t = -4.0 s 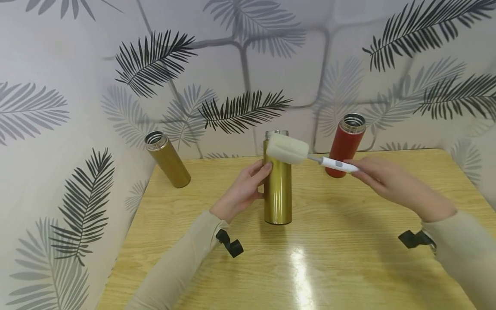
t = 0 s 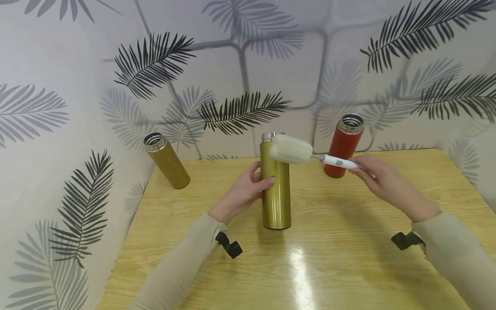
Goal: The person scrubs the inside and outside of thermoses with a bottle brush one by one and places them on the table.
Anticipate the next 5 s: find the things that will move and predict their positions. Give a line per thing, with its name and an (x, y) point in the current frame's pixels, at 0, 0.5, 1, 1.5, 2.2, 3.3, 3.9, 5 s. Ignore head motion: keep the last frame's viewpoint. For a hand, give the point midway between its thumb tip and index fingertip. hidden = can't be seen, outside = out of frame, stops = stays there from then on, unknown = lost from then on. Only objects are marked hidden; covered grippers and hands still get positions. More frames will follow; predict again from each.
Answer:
gold thermos: (275, 183) (275, 180) (262, 164) (267, 168) (275, 182) (265, 165) (268, 167) (274, 176)
white sponge bottle brush: (332, 161) (328, 173) (322, 196) (326, 190) (335, 157) (323, 196) (326, 182) (332, 165)
left hand: (272, 168) (269, 164) (257, 155) (260, 158) (273, 169) (261, 154) (261, 156) (269, 167)
right hand: (342, 168) (335, 178) (332, 195) (336, 189) (344, 163) (334, 196) (338, 183) (342, 171)

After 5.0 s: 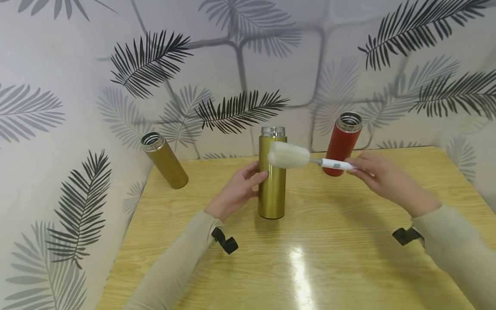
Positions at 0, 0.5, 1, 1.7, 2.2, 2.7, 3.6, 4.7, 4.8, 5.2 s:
gold thermos: (272, 175) (267, 165) (267, 163) (271, 177) (273, 176) (266, 166) (270, 170) (269, 172) (268, 169) (260, 160)
white sponge bottle brush: (330, 164) (325, 186) (327, 189) (333, 158) (331, 160) (324, 187) (329, 173) (323, 173) (323, 178) (319, 192)
left hand: (268, 166) (260, 158) (258, 156) (270, 167) (269, 167) (261, 159) (263, 160) (264, 163) (263, 161) (255, 156)
right hand: (340, 170) (335, 187) (338, 187) (345, 163) (342, 166) (333, 187) (339, 177) (333, 177) (331, 181) (330, 192)

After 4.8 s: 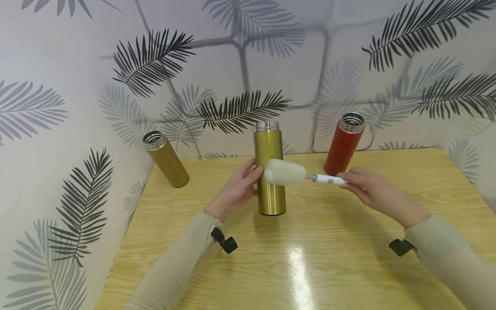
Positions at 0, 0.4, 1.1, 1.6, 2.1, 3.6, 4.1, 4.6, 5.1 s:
gold thermos: (270, 170) (261, 160) (267, 166) (270, 178) (270, 171) (274, 179) (271, 172) (263, 165) (256, 155)
white sponge bottle brush: (325, 179) (321, 193) (328, 177) (336, 158) (326, 178) (338, 158) (325, 175) (322, 196) (324, 204)
left hand: (265, 161) (257, 156) (262, 160) (268, 168) (265, 161) (271, 169) (268, 165) (261, 159) (254, 152)
right hand: (333, 182) (332, 193) (338, 180) (345, 166) (335, 182) (347, 165) (335, 179) (333, 197) (338, 202)

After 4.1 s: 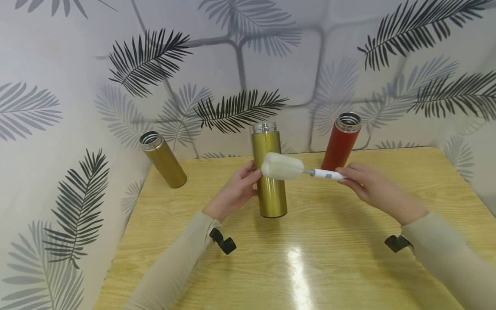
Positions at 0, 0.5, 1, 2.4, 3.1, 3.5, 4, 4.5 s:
gold thermos: (269, 171) (260, 164) (253, 154) (266, 153) (260, 147) (265, 149) (245, 150) (206, 157)
white sponge bottle brush: (322, 174) (320, 195) (322, 203) (314, 178) (309, 192) (311, 185) (316, 194) (324, 195)
left hand: (265, 165) (258, 158) (251, 152) (266, 152) (262, 150) (265, 152) (246, 151) (211, 156)
right hand: (332, 178) (331, 195) (335, 200) (328, 181) (321, 191) (323, 187) (329, 194) (338, 198)

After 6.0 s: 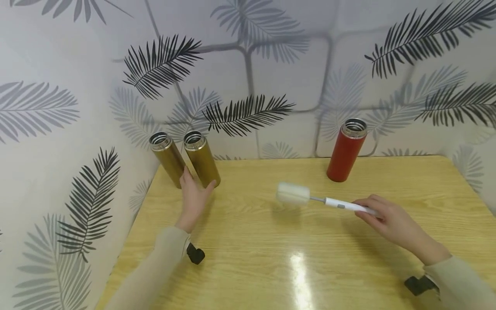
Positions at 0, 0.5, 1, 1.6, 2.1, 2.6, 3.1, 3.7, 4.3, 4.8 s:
white sponge bottle brush: (335, 203) (358, 189) (398, 183) (422, 195) (435, 192) (433, 192) (434, 193) (435, 192) (418, 185) (392, 176)
red thermos: (346, 152) (346, 152) (346, 152) (346, 152) (346, 152) (346, 152) (346, 152) (340, 157) (306, 179) (293, 193)
left hand: (207, 171) (221, 185) (233, 183) (267, 172) (301, 158) (327, 149) (343, 143) (341, 145) (309, 166) (295, 180)
right hand: (348, 207) (375, 197) (420, 191) (451, 184) (466, 178) (458, 173) (459, 170) (461, 168) (438, 158) (411, 148)

